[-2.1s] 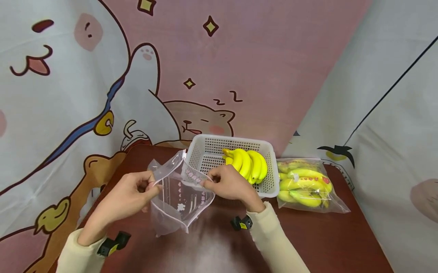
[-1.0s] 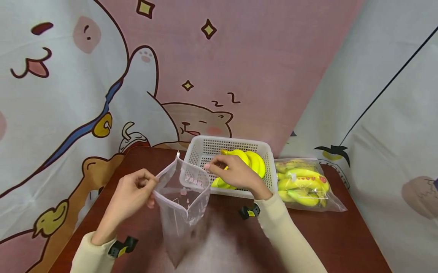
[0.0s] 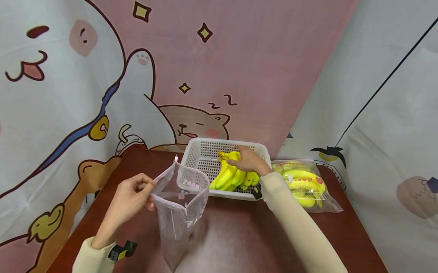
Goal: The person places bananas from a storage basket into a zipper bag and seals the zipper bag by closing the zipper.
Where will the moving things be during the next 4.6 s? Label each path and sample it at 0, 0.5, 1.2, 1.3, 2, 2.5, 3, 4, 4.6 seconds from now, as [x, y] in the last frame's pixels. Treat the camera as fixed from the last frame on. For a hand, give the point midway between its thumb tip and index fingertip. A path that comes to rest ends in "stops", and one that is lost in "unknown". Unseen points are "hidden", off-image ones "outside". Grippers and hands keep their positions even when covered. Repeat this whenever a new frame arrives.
clear zipper bag with pink trim: [180, 215] [180, 215] [181, 214] [180, 214] [182, 216] [183, 216] [185, 217] [177, 226] [175, 229]
yellow banana bunch with orange stem: [233, 168] [233, 168] [235, 163] [235, 163] [231, 156] [230, 146] [214, 147] [176, 183] [170, 189]
left hand: [159, 187] [160, 188] [161, 186] [161, 187] [162, 189] [165, 189] stops
right hand: [237, 153] [238, 162] [241, 156] [241, 157] [241, 145] [241, 132] [226, 129] [191, 165] [185, 178]

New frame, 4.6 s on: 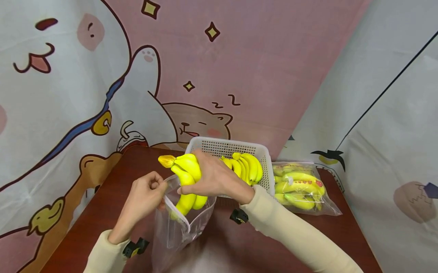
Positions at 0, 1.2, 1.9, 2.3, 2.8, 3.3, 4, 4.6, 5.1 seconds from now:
clear zipper bag with pink trim: [177, 226] [160, 222] [165, 218] [164, 210] [147, 193] [162, 189] [172, 198] [169, 201] [171, 204]
yellow banana bunch with orange stem: [188, 182] [187, 187] [191, 195] [185, 194] [186, 196] [179, 200] [168, 209] [169, 213] [174, 218]
left hand: [170, 187] [173, 178] [169, 171] [171, 174] [182, 182] [188, 182] [161, 167] [142, 166] [148, 175]
right hand: [189, 176] [187, 177] [188, 186] [191, 180] [194, 180] [189, 180] [208, 182] [204, 175] [199, 177]

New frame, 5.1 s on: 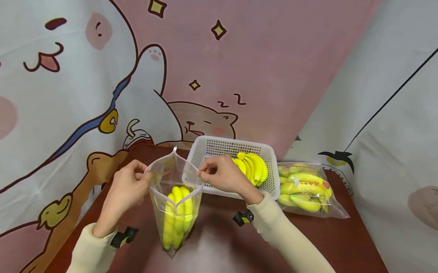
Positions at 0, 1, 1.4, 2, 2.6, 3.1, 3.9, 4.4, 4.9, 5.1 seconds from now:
yellow banana bunch: [256, 168] [256, 168] [256, 173] [254, 172] [252, 173] [252, 172] [251, 160] [252, 152] [249, 147] [241, 146]
left hand: [153, 173] [154, 175] [157, 175] [158, 175] [160, 175] stops
right hand: [203, 176] [243, 151] [254, 156] [257, 160] [254, 163] [256, 163] [253, 150] [249, 141] [239, 133] [232, 131]

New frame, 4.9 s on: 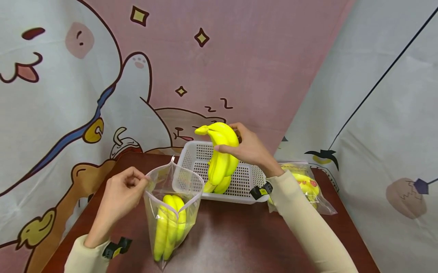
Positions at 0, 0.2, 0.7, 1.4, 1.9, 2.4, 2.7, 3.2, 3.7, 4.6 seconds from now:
clear zipper bag with pink trim: [172, 212] [171, 213] [165, 215] [166, 220] [167, 221] [165, 221] [164, 222] [164, 222] [159, 225] [158, 221]
yellow banana bunch with orange stem: [170, 226] [168, 227] [166, 228] [164, 232] [164, 232] [162, 233] [160, 235] [158, 237] [149, 241] [142, 243]
yellow banana bunch: [223, 152] [215, 151] [197, 148] [174, 175] [169, 170] [171, 176] [169, 185] [170, 196] [167, 205] [159, 216]
right hand: [226, 137] [218, 135] [200, 130] [174, 157] [172, 152] [175, 165] [171, 178] [170, 189] [170, 192] [204, 200]

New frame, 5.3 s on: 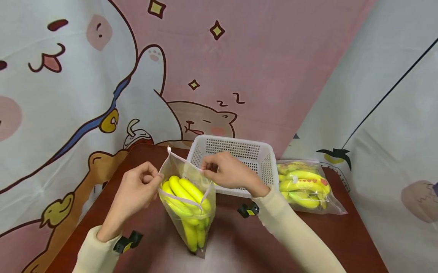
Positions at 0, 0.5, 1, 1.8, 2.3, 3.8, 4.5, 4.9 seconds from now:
yellow banana bunch with orange stem: [192, 228] [200, 221] [205, 222] [201, 224] stops
yellow banana bunch: [187, 197] [187, 201] [191, 201] [193, 205] stops
left hand: [165, 180] [169, 171] [173, 171] [175, 174] [176, 174] [167, 177] stops
right hand: [207, 175] [211, 173] [220, 193] [230, 176] [238, 152] [233, 165] [240, 162] [242, 157]

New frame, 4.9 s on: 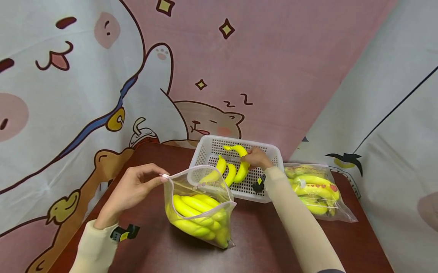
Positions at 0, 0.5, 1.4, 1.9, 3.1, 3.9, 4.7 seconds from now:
single yellow banana: [244, 164] [248, 154] [252, 145] [244, 151] [222, 181] [207, 200] [201, 198]
right hand: [249, 159] [250, 149] [239, 144] [223, 146] [215, 177] [203, 184] [224, 150]

